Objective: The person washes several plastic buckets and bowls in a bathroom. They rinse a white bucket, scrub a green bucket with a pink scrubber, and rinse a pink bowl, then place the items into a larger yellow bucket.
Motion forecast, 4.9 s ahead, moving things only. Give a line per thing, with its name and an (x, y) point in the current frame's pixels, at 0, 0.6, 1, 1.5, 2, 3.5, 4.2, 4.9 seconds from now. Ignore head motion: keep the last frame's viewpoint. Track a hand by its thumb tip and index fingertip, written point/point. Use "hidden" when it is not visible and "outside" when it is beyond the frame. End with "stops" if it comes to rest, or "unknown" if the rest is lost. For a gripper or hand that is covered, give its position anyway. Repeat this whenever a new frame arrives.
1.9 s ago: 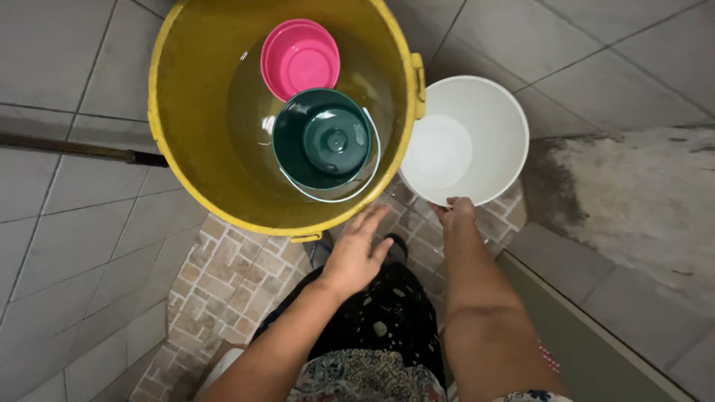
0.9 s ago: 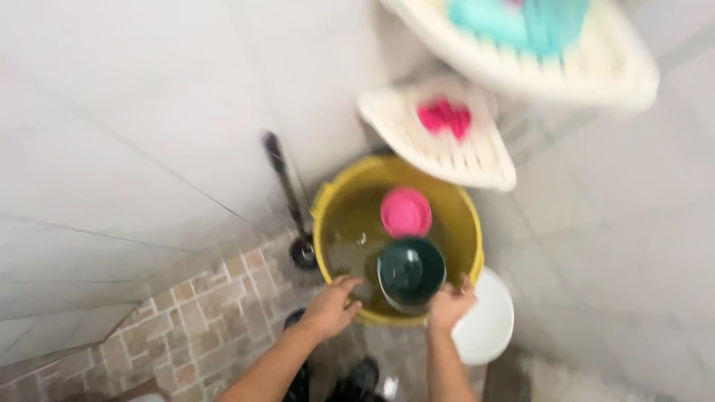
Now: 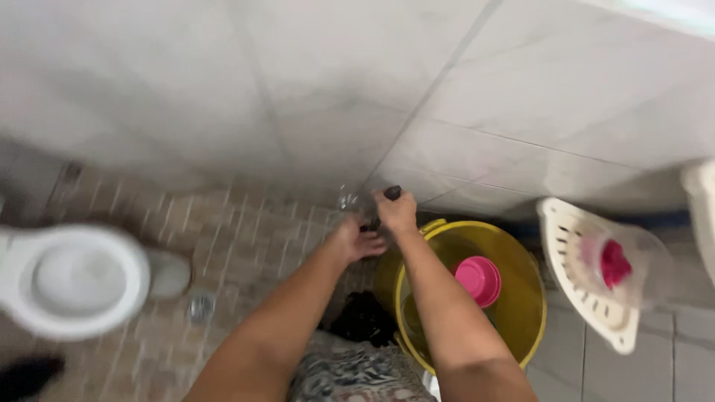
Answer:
long-handled mop with round black head: (378, 217) (307, 228) (187, 209) (163, 219) (171, 227) (92, 206) (296, 223) (200, 225)
left hand: (363, 214)/(372, 224) (323, 209)/(329, 209) (208, 187)/(221, 188) (193, 201)/(203, 202) (211, 203)/(222, 206) (108, 190)/(140, 186) (371, 210)/(390, 217) (255, 207)/(271, 206)
right hand: (378, 190)/(384, 196) (312, 228)/(310, 226) (192, 206)/(192, 206) (171, 225)/(172, 225) (195, 239)/(189, 223) (142, 209)/(147, 202) (366, 246)/(369, 235) (263, 234)/(267, 228)

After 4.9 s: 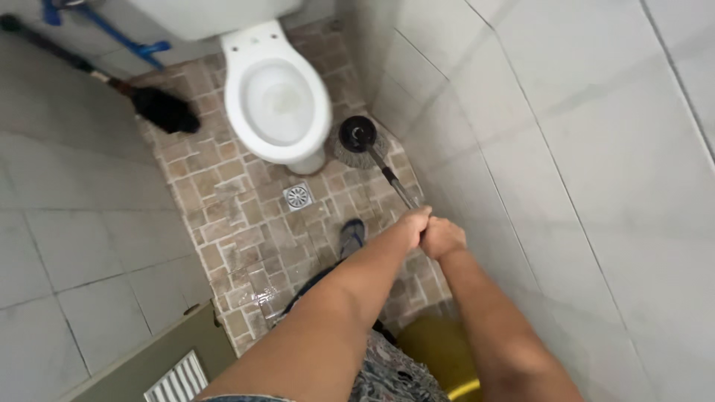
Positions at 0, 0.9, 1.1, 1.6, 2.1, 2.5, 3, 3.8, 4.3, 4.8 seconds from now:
long-handled mop with round black head: (384, 168) (366, 137) (364, 160) (301, 224) (205, 216) (208, 232) (193, 222) (150, 269) (173, 270) hidden
left hand: (432, 202)/(438, 212) (410, 132)/(425, 137) (409, 136)/(424, 138) (350, 185)/(364, 182) (234, 224)/(268, 211) (239, 240)/(263, 235) (264, 251)/(246, 256) (337, 348)/(331, 357) (372, 331)/(377, 333) (447, 331)/(444, 326)
right hand: (425, 233)/(429, 231) (416, 175)/(412, 152) (414, 181)/(413, 171) (367, 229)/(362, 217) (253, 230)/(253, 222) (245, 246)/(255, 251) (200, 231)/(206, 233) (13, 289)/(2, 302) (46, 363)/(59, 366) outside

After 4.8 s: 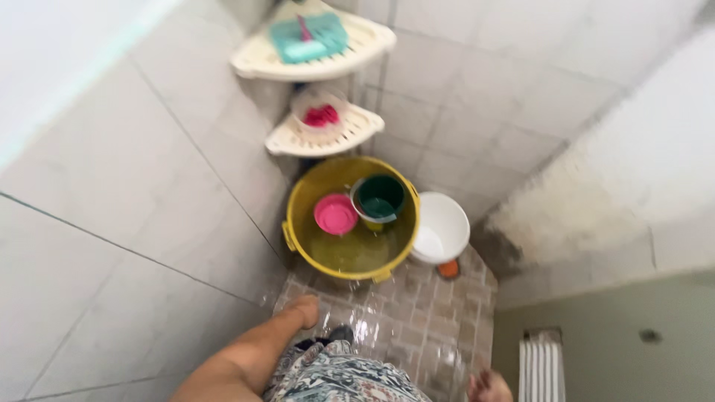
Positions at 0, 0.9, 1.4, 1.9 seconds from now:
left hand: (314, 313)/(314, 313) (366, 117)/(327, 88) (359, 90)/(314, 63) unknown
right hand: (486, 351)/(478, 357) (375, 114)/(395, 78) (361, 87)/(382, 47) (355, 90)/(376, 49)

